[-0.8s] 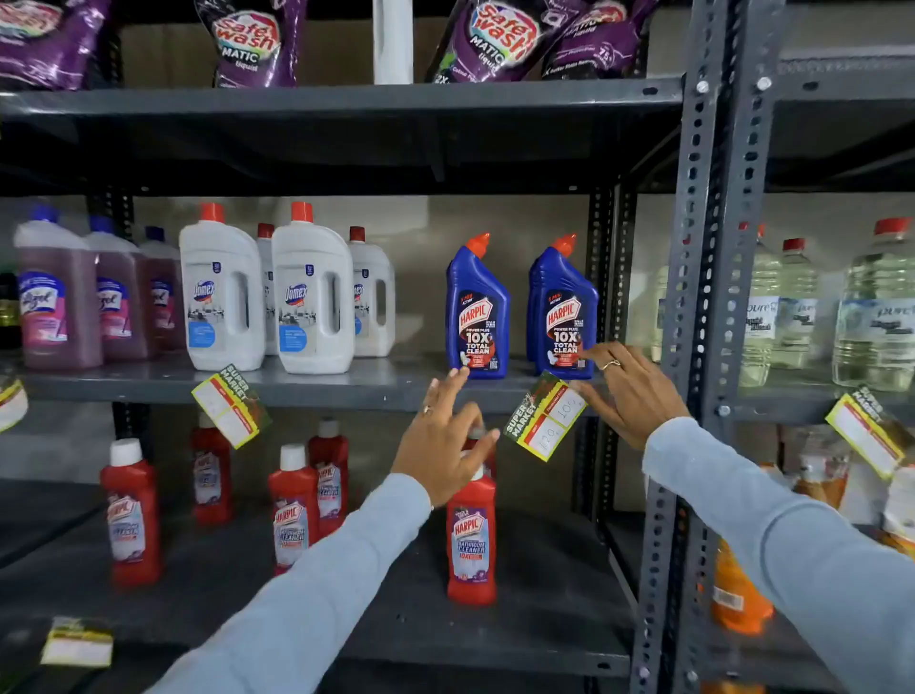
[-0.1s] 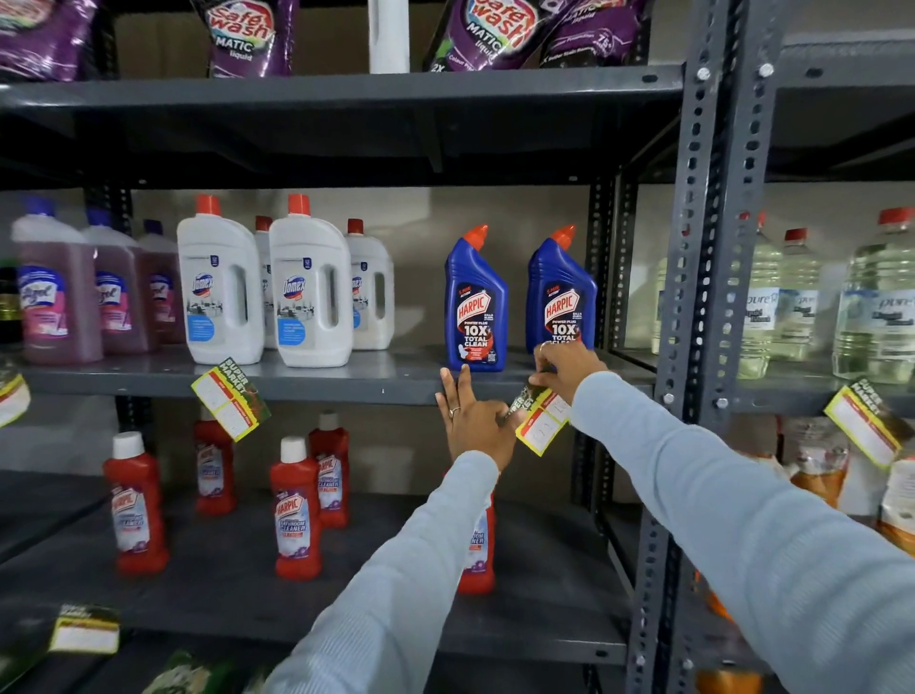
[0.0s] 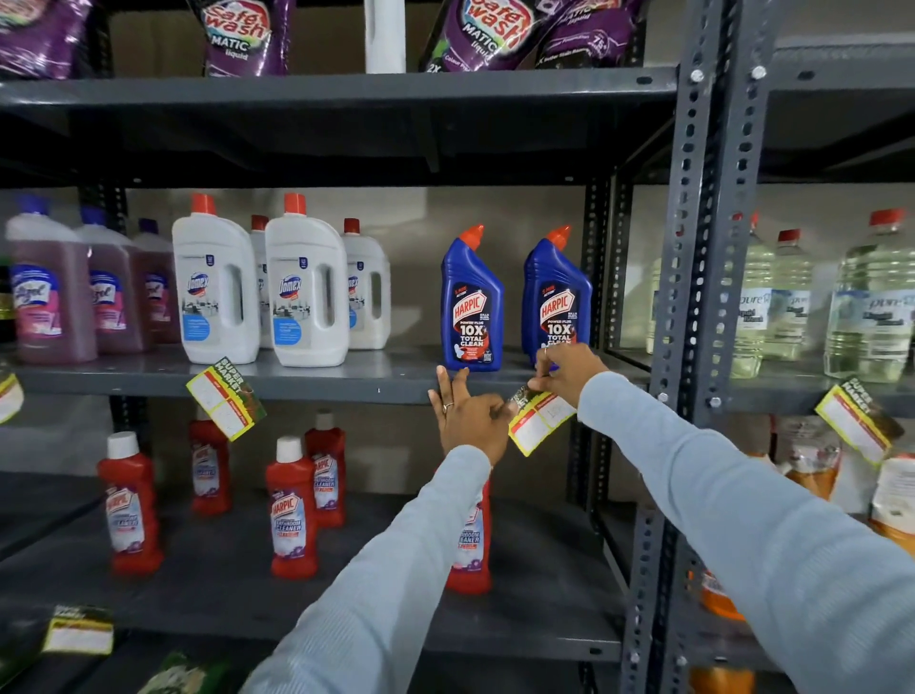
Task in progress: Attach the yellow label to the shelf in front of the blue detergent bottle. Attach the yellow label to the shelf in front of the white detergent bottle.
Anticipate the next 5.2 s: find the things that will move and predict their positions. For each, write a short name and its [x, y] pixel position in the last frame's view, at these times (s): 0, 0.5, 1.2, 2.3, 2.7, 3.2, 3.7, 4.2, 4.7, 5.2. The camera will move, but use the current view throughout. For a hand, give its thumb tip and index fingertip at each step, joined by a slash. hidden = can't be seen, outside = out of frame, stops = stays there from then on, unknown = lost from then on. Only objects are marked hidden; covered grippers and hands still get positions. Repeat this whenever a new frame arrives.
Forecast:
yellow supermarket price label: [539, 418] [527, 420] [522, 423] [519, 414] [519, 414] [519, 414] [519, 414] [519, 414] hidden hidden
yellow supermarket price label: [226, 399] [226, 399] [226, 399] [218, 407] [222, 410] [235, 406] [234, 408] [238, 404] stops
left hand: [512, 403]/[506, 413] [504, 397]/[491, 399] [505, 397]/[472, 399] [201, 374]/[230, 358] [215, 372]/[211, 380] [218, 381]/[211, 388] [220, 382]/[198, 367] [189, 378]/[195, 364] outside outside
right hand: [532, 385]/[545, 383] [541, 397]/[552, 395] [524, 398]/[547, 375] [257, 409]/[284, 417] [256, 400]/[268, 409] [255, 378]/[287, 394] [232, 377]/[297, 368] [272, 381]/[292, 370] [33, 375]/[68, 353] outside/[4, 369]

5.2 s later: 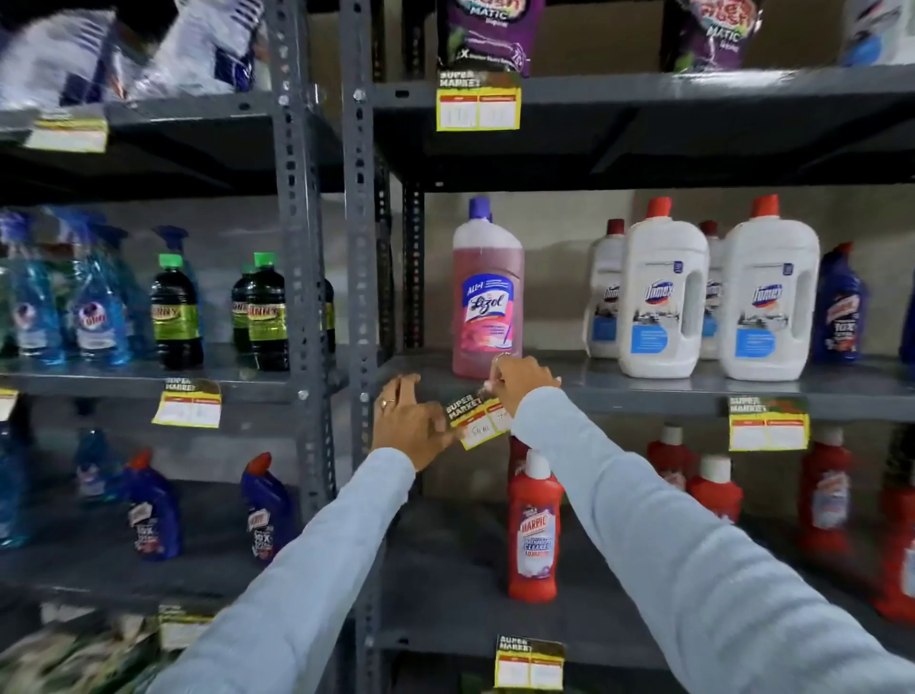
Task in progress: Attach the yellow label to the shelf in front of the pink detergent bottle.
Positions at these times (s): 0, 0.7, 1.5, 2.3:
yellow supermarket price label: [479, 416] [475, 436] [473, 420] [473, 419]
left hand: [459, 427]/[439, 428] [450, 408]/[449, 415] [460, 393]/[442, 398] [435, 391]/[446, 382]
right hand: [494, 384]/[496, 386] [495, 411]/[500, 417] [493, 395]/[507, 394] [517, 400]/[505, 389]

